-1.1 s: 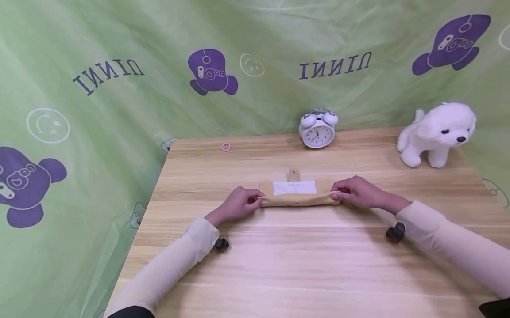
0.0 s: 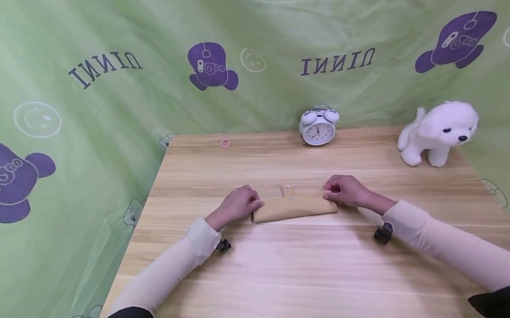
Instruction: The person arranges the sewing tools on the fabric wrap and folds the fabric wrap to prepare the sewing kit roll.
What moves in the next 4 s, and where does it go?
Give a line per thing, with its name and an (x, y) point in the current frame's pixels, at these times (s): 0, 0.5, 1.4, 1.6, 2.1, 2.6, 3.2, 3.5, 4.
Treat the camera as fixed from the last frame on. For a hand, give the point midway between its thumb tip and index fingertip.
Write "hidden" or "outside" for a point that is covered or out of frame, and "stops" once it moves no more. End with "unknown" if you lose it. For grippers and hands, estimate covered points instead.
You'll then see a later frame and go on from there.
left hand: (259, 206) (258, 201) (285, 202) stops
right hand: (326, 199) (323, 204) (309, 191) (298, 189) (292, 194) (292, 203) stops

